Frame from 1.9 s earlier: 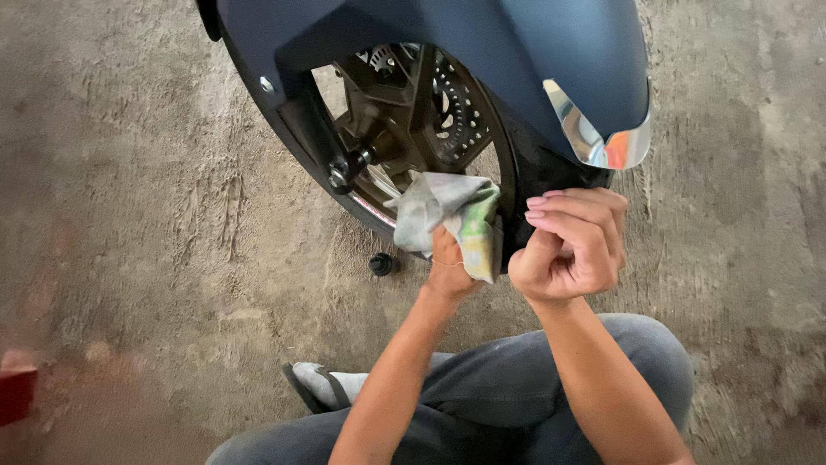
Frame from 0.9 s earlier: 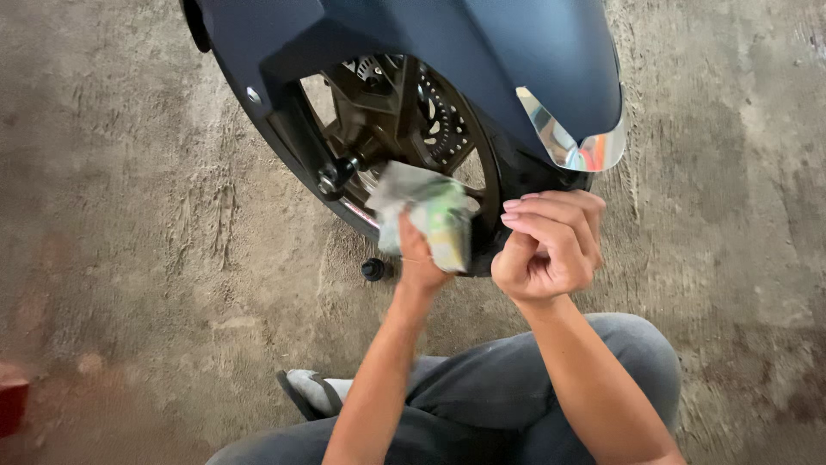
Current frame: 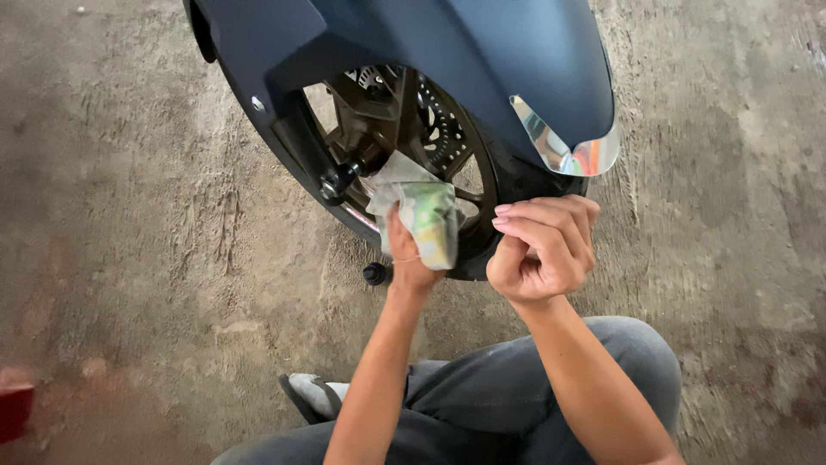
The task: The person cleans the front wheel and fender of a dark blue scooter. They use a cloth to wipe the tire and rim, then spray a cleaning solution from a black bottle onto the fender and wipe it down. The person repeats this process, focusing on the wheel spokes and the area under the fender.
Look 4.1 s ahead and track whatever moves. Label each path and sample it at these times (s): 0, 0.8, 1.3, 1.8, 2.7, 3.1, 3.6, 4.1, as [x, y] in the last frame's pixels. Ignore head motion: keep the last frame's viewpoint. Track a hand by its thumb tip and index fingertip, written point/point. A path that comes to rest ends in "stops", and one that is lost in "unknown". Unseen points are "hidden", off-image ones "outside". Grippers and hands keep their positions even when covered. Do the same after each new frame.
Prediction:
grey cloth with green and yellow print: [416, 207] [441, 214] [441, 216] [436, 212] [429, 209] [401, 211] [397, 219] [410, 229]
left hand: [450, 217]/[450, 207] [481, 245]/[476, 214] [492, 250]/[481, 217] [476, 238]/[471, 214] [473, 239]/[474, 212] [427, 226]/[435, 205] [419, 218]/[411, 204] [443, 242]/[443, 214]

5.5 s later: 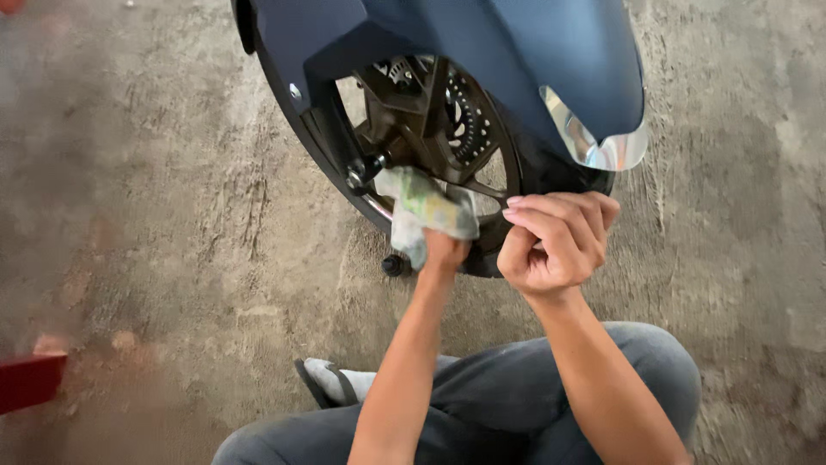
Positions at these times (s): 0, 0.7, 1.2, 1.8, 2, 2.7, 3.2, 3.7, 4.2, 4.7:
grey cloth with green and yellow print: [423, 211] [435, 204] [410, 132] [418, 154] [412, 117] [422, 140] [432, 115] [434, 112] [435, 130] [440, 89]
left hand: [465, 223]/[463, 210] [484, 230]/[479, 216] [438, 147]/[417, 119] [469, 169]/[471, 145] [431, 125]/[437, 145] [466, 173]/[468, 155] [469, 159]/[456, 120] [466, 156]/[458, 115] [453, 173]/[453, 133] [462, 114]/[440, 65]

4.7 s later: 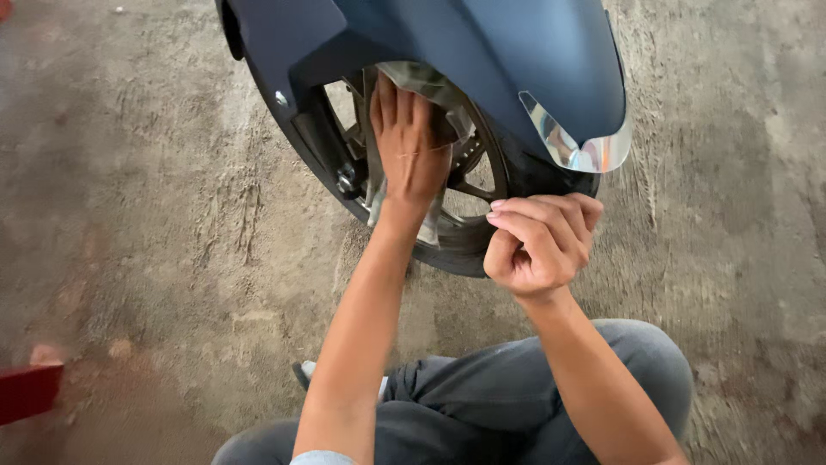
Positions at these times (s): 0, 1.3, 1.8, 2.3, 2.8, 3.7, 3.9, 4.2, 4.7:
grey cloth with green and yellow print: [426, 93] [418, 126] [447, 201] [446, 187] [416, 207] [426, 207] [435, 202] [443, 216] [447, 225]
left hand: [449, 117]/[424, 70] [433, 178]/[438, 134] [459, 228]/[452, 194] [470, 231]/[468, 190] [444, 212]/[435, 192] [451, 221]/[441, 194] [457, 229]/[447, 197] [478, 260]/[476, 214] [487, 244]/[481, 210]
right hand: [510, 209]/[496, 217] [510, 211]/[492, 217] [513, 219]/[493, 223] [508, 218]/[491, 222] [512, 216]/[494, 222] [510, 217]/[492, 224] [511, 221]/[491, 224] [526, 223]/[508, 232] [520, 223]/[506, 232]

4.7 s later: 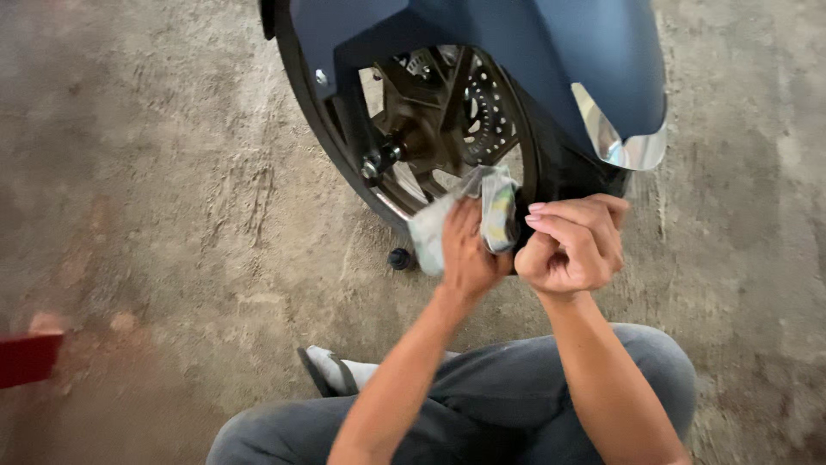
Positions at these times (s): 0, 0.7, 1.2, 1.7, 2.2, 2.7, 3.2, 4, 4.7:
grey cloth with green and yellow print: [467, 214] [444, 180] [459, 174] [441, 176] [450, 186] [438, 189] [454, 151] [442, 108] [456, 103]
left hand: [505, 237]/[503, 202] [492, 193]/[494, 165] [467, 215]/[477, 185] [510, 170]/[509, 147] [492, 206]/[491, 188] [477, 211]/[482, 201] [440, 156]/[432, 145] [440, 100]/[425, 76] [450, 108]/[446, 75]

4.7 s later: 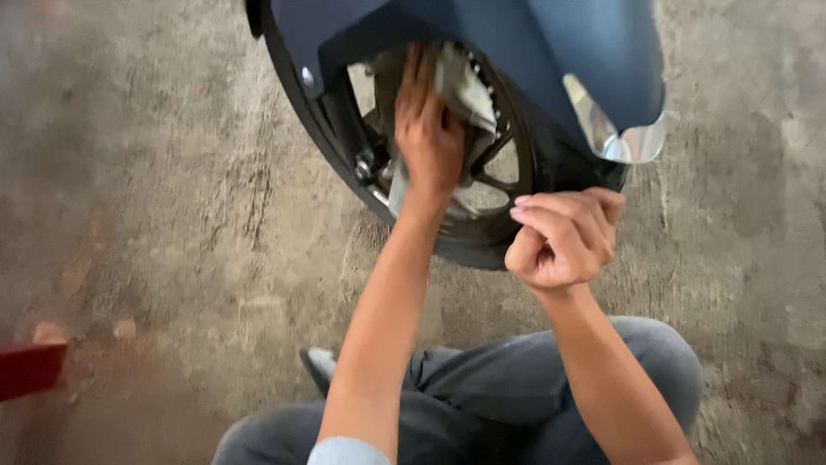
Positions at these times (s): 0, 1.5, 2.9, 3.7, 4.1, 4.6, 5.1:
grey cloth with green and yellow print: [449, 97] [466, 145] [470, 162] [408, 134] [410, 153] [364, 169] [404, 160]
left hand: [443, 102]/[438, 68] [433, 46]/[424, 25] [445, 75]/[445, 64] [420, 183]/[418, 151] [352, 170]/[339, 141] [343, 162]/[363, 144] [345, 160]/[354, 156]
right hand: [539, 203]/[521, 210] [535, 209]/[515, 216] [515, 209]/[495, 212] [423, 216]/[435, 160] [449, 151]/[457, 129] [351, 105]/[363, 76] [420, 83]/[412, 67]

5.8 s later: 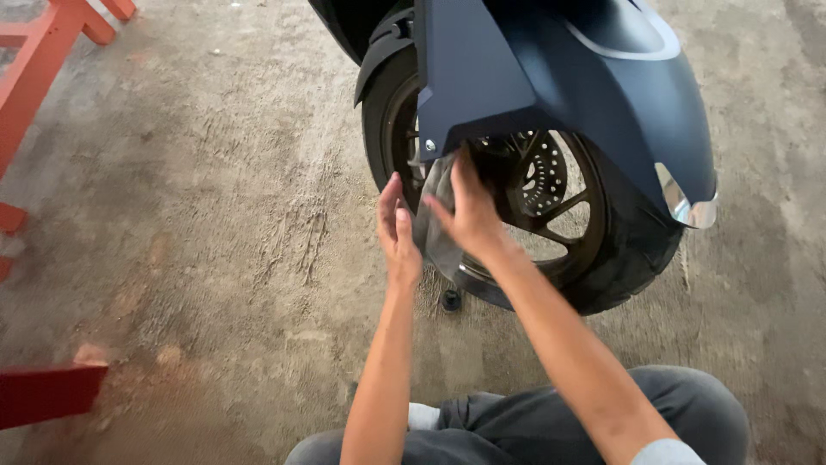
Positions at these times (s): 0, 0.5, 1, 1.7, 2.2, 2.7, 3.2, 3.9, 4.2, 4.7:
grey cloth with green and yellow print: [439, 213] [432, 195] [437, 176] [438, 173] [443, 217] [397, 257] [390, 261] [402, 265] stops
black spray bottle: [450, 301] [450, 301] [450, 301] [450, 301] [450, 301] [498, 300] [529, 282] [546, 153] [539, 170] [476, 192]
left hand: [402, 205]/[394, 173] [444, 233]/[420, 203] [438, 180]/[420, 149] [431, 184]/[420, 153] [422, 256]/[427, 250] [365, 265]/[361, 258] [344, 274]/[368, 250] [345, 270]/[375, 241] stops
right hand: [423, 196]/[457, 142] [428, 180]/[444, 159] [458, 205]/[442, 164] [444, 193]/[453, 155] [437, 313]/[459, 285] [497, 306]/[495, 265] [499, 300]/[510, 261] [522, 156]/[552, 67] [510, 159]/[547, 108] [460, 182]/[467, 132]

